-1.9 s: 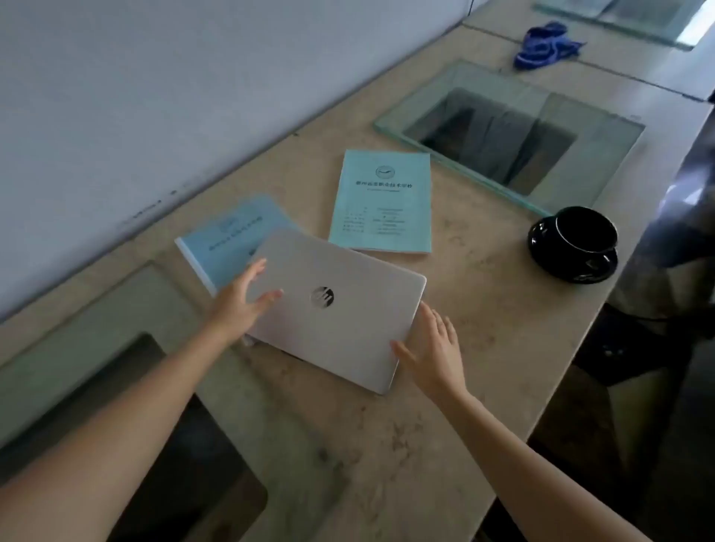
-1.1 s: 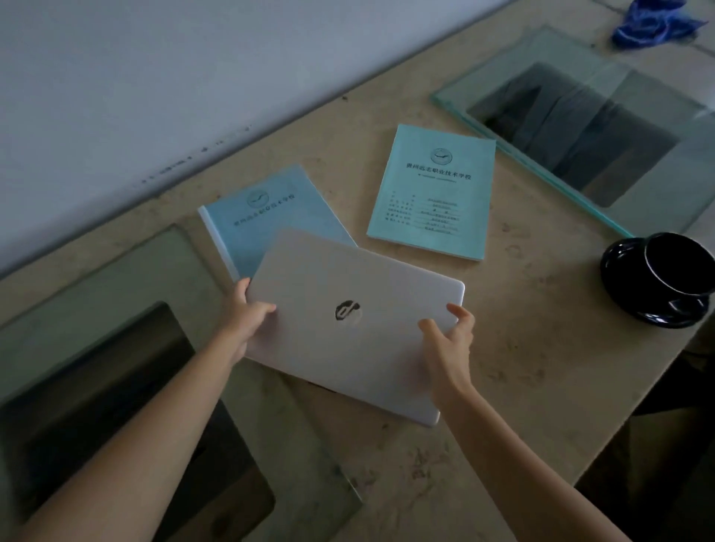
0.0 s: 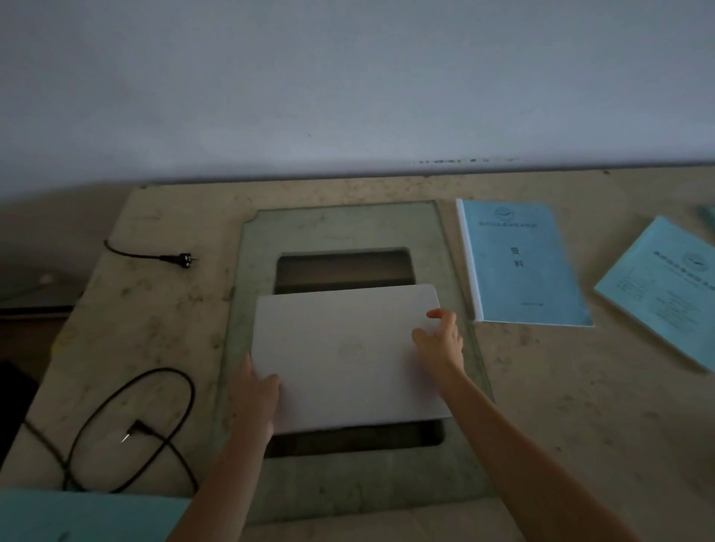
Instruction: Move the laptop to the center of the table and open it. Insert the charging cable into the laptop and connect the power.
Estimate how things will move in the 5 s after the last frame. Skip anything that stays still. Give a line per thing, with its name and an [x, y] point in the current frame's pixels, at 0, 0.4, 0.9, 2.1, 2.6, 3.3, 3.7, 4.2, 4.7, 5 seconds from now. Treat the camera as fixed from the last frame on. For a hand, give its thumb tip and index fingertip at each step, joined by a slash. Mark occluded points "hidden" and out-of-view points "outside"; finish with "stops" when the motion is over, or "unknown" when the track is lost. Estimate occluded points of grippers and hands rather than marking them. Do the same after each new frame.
silver HP laptop: [352, 358] [353, 360] [354, 359] [348, 360] [345, 340] [348, 312] [353, 309] stops
black charging cable with angled connector: [140, 427] [140, 427] [140, 427] [140, 427] [140, 427] [140, 427] [140, 427] [140, 427] [141, 427] [163, 418]
left hand: [277, 378]/[258, 357] [294, 368]/[258, 355] [309, 427]/[255, 366] [272, 421]/[245, 364] [275, 419]/[264, 335] [273, 422]/[261, 332] [273, 422]/[261, 332] [243, 435]/[217, 366] [113, 489]/[82, 430] [122, 482]/[91, 417]
right hand: [418, 331]/[429, 313] [418, 337]/[431, 318] [345, 419]/[348, 349] [352, 394]/[346, 375] [346, 257]/[345, 249] [341, 188]/[339, 185] [340, 185]/[338, 180] [219, 301]/[203, 267] [149, 440]/[130, 412] [166, 431]/[153, 417]

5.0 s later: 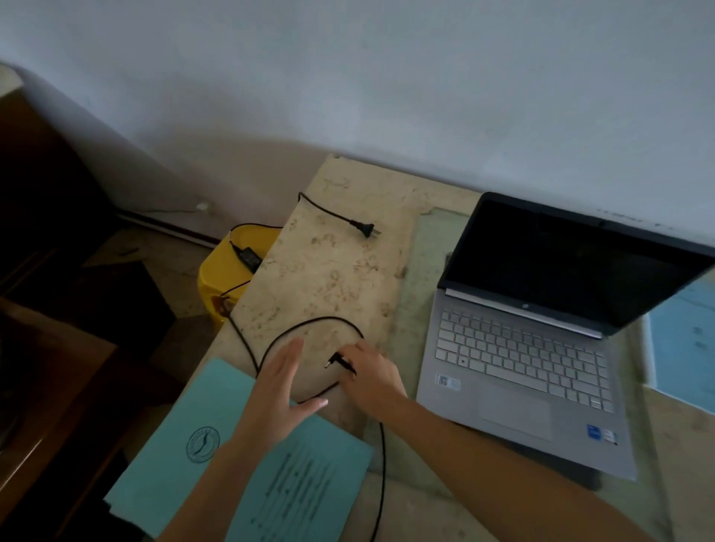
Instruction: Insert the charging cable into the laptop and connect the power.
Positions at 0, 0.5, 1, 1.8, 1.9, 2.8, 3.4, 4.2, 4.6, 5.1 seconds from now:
black charging cable with angled connector: [338, 359] [519, 413] [678, 443] [628, 351] [628, 352] [627, 356] [623, 355] [621, 354] [631, 357] [616, 356]
left hand: [330, 398]/[301, 335] [488, 415]/[460, 340] [575, 411]/[565, 346] [604, 416]/[586, 337] [607, 415]/[586, 336] [601, 415]/[582, 335] [602, 416]/[583, 335] [601, 415]/[580, 334] [600, 397]/[590, 329] [695, 346]/[688, 244]
right hand: [347, 370]/[336, 354] [518, 415]/[500, 408] [675, 445]/[655, 437] [627, 353]/[622, 350] [627, 354]/[621, 351] [631, 359]/[624, 351] [621, 355]/[622, 352] [627, 356]/[618, 350] [627, 361]/[628, 352] outside

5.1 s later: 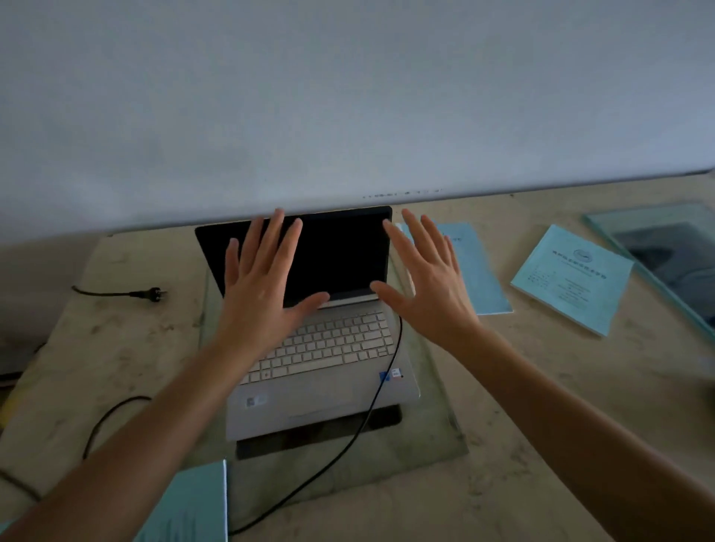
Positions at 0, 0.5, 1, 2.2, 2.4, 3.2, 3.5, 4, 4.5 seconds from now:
black power plug with cord: [151, 294] [151, 294] [151, 294] [151, 294] [151, 294] [151, 294] [138, 287] outside outside
left hand: [328, 290]/[294, 221] outside unknown
right hand: [372, 278]/[389, 217] [80, 443]/[43, 295] outside outside outside/[42, 279] [82, 343]/[130, 313] [82, 316]/[127, 283] outside/[30, 225] outside

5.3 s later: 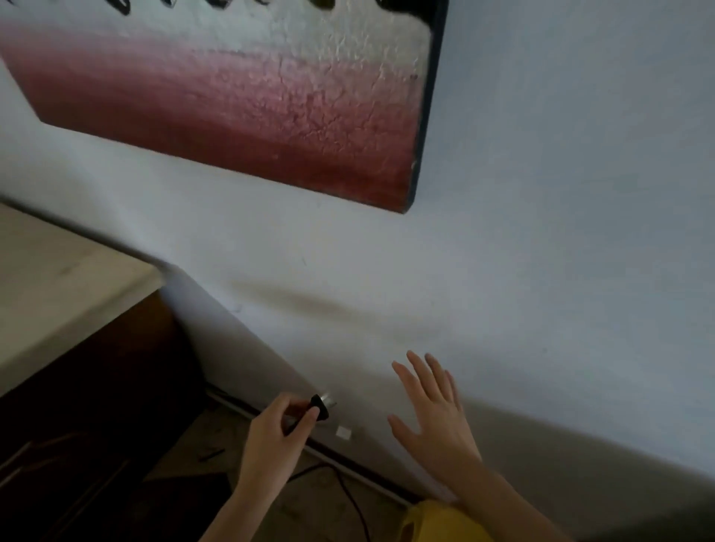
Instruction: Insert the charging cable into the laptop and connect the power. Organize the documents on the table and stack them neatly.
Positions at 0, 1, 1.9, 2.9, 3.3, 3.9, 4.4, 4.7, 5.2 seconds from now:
black power plug with cord: [317, 409] [334, 455] [338, 446] stops
left hand: [315, 411]/[312, 415] [335, 458]/[333, 454] [340, 448]/[336, 450] [344, 455]/[334, 444] [360, 457]/[351, 424] [591, 439]/[530, 301] unknown
right hand: [388, 410]/[393, 357] [412, 462]/[386, 449] [411, 465]/[389, 448] [408, 493]/[391, 465] [385, 491]/[369, 451] [627, 455]/[646, 342] unknown

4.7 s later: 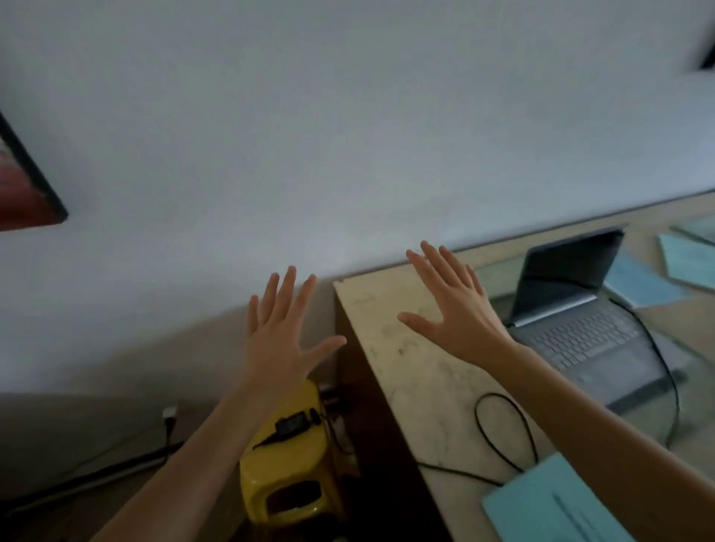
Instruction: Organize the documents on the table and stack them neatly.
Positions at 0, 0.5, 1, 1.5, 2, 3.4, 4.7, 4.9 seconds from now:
teal booklet: [559, 508] [559, 508] [559, 508] [559, 508] [559, 508] outside outside outside
left hand: [345, 334]/[311, 271] [569, 468]/[512, 361] outside [706, 465]/[630, 383] [608, 434]/[525, 385] outside outside outside
right hand: [399, 311]/[412, 247] [654, 480]/[688, 398] outside [702, 493]/[680, 414] [590, 469]/[546, 408] [618, 482]/[604, 492] outside outside

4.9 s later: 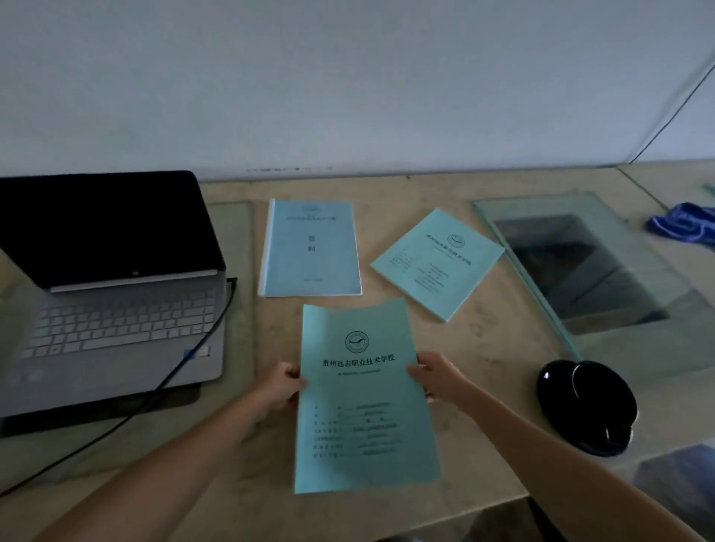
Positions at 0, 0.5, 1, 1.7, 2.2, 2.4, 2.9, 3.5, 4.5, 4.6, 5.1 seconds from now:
teal booklet: [363, 394] [354, 418] [354, 418] [354, 418] [354, 418] [354, 418] hidden hidden hidden hidden hidden
blue booklet with white spine: [311, 247] [311, 247] [311, 245] [317, 238] [351, 243] [364, 292] [356, 387] [354, 393] [339, 395] stops
left hand: [304, 384]/[305, 382] [275, 339]/[273, 337] [280, 265]/[264, 252] [299, 218]/[298, 220] [330, 226]/[338, 214] [320, 265]/[325, 266] [307, 366]/[295, 358] [303, 373]/[292, 364] [328, 283]/[323, 272] [350, 262]/[347, 251] [419, 237]/[410, 229]
right hand: [411, 370]/[405, 373] [407, 322]/[413, 328] [358, 252]/[363, 248] [351, 235]/[357, 235] [389, 231]/[369, 242] [407, 269]/[398, 272] [404, 357]/[392, 355] [416, 358]/[406, 358] [448, 291]/[455, 281] [463, 282]/[472, 275] [487, 268]/[493, 266]

